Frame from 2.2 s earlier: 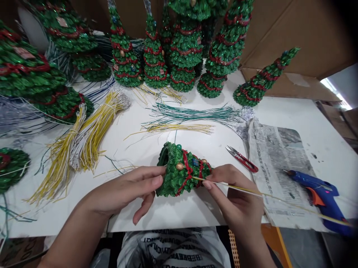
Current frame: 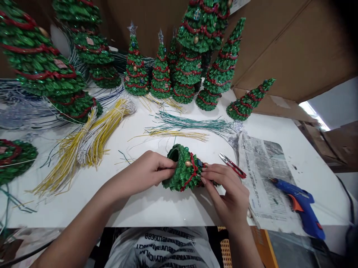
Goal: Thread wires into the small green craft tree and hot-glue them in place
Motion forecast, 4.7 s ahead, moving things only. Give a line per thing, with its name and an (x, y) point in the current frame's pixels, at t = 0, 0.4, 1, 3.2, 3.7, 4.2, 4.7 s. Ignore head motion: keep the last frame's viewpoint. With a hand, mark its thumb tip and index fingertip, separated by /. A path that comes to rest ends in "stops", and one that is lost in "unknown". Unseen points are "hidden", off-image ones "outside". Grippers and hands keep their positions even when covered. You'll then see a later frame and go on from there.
small green craft tree: (187, 169) (193, 170) stops
blue hot glue gun: (300, 199) (300, 199) (300, 199) hidden hidden hidden (265, 228)
left hand: (171, 173)/(163, 186) (177, 175)/(173, 179) (177, 175)/(174, 181) (180, 173)/(182, 179) (179, 174)/(176, 181) stops
right hand: (205, 179)/(202, 178) (212, 178)/(210, 177) (212, 180)/(208, 178) unknown

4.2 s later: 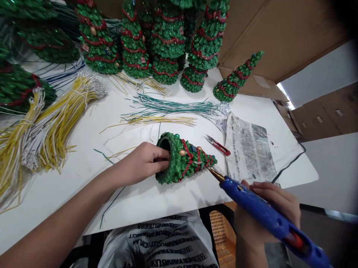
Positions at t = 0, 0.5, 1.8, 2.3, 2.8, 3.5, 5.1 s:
blue hot glue gun: hidden (251, 204) (249, 206) (283, 170) (272, 168) stops
left hand: (166, 166)/(161, 174) (168, 166)/(163, 174) (171, 167)/(166, 176) (170, 166)/(165, 175) (168, 165)/(166, 174) (168, 165)/(167, 174) (173, 161)/(168, 173)

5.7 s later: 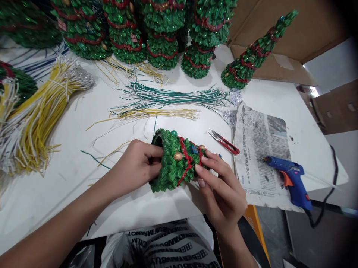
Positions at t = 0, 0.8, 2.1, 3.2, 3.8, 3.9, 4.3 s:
long whitish stick tool: (229, 185) (229, 185) (249, 190) (252, 196) (241, 184) (247, 191) (270, 203)
left hand: (159, 167)/(156, 176) (167, 164)/(159, 178) (161, 163)/(156, 175) (165, 159)/(155, 175) (163, 162)/(157, 173) (162, 161)/(157, 173) (166, 160)/(156, 174)
right hand: (200, 180)/(199, 168) (241, 177)/(239, 169) (244, 192)/(245, 198) (249, 192)/(237, 200) (243, 183)/(260, 165) (252, 182)/(254, 166) (246, 179)/(233, 167)

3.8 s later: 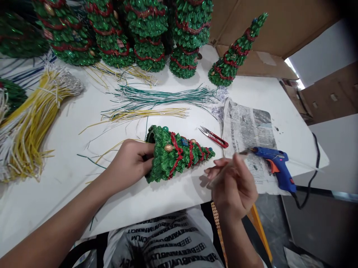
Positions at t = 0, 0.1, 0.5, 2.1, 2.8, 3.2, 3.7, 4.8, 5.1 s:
small green craft tree: (174, 153) (174, 154) (173, 155) (172, 148) (171, 148) (172, 148) (173, 149) (172, 146) (171, 146)
long whitish stick tool: (225, 172) (230, 178) (244, 186) (220, 168) (221, 168) (226, 163) hidden (228, 152) (234, 150)
left hand: (155, 159)/(149, 170) (154, 159)/(149, 170) (158, 157)/(149, 171) (163, 139)/(146, 161) (163, 138)/(145, 161) (160, 141)/(148, 161) (157, 146)/(150, 162) (165, 137)/(146, 158) (167, 139)/(147, 159)
right hand: (230, 172)/(240, 154) (236, 171)/(236, 155) (226, 166)/(216, 157) (215, 164)/(201, 171) (218, 161)/(203, 173) (198, 157)/(197, 158) unknown

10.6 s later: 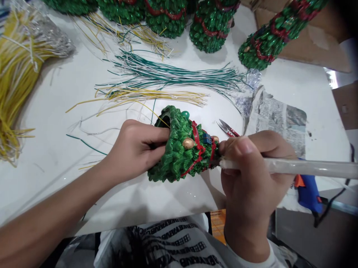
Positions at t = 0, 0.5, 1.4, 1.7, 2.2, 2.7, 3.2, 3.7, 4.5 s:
long whitish stick tool: (289, 167) (288, 172) (286, 170) (285, 169) (285, 169) (283, 170) (285, 169) (282, 170) (279, 170)
left hand: (175, 136)/(153, 157) (174, 142)/(156, 159) (179, 137)/(153, 159) (180, 136)/(151, 157) (180, 134)/(150, 156) (184, 143)/(151, 159) (172, 140)/(151, 157) (180, 141)/(151, 157) (183, 140)/(149, 158)
right hand: (232, 141)/(229, 164) (230, 140)/(233, 165) (233, 141)/(233, 165) (230, 140)/(230, 166) (236, 142)/(236, 166) (233, 143)/(234, 168) (235, 145)/(237, 169) (235, 143)/(236, 169) (230, 143)/(232, 168)

